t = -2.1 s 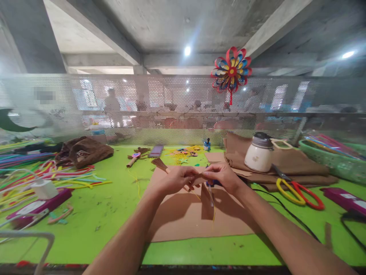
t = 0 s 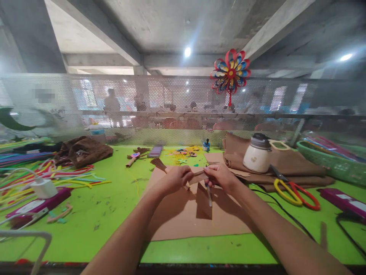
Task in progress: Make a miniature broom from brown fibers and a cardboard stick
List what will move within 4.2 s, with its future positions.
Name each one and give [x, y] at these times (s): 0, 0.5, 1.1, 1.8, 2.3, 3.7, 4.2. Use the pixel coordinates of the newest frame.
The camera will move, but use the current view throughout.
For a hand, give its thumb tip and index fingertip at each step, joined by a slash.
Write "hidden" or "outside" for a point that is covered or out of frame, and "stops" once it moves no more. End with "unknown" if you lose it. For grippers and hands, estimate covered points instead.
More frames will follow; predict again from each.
left hand: [193, 174]/[188, 182] [196, 176]/[192, 184] [201, 177]/[204, 181] [191, 181]/[190, 180] [193, 182]/[191, 181] [193, 183]/[202, 182] [194, 171]/[197, 183]
right hand: [202, 169]/[204, 176] [201, 170]/[202, 178] [204, 177]/[202, 176] [197, 180]/[197, 184] [198, 180]/[192, 182] [201, 176]/[197, 174] [197, 179]/[192, 178]

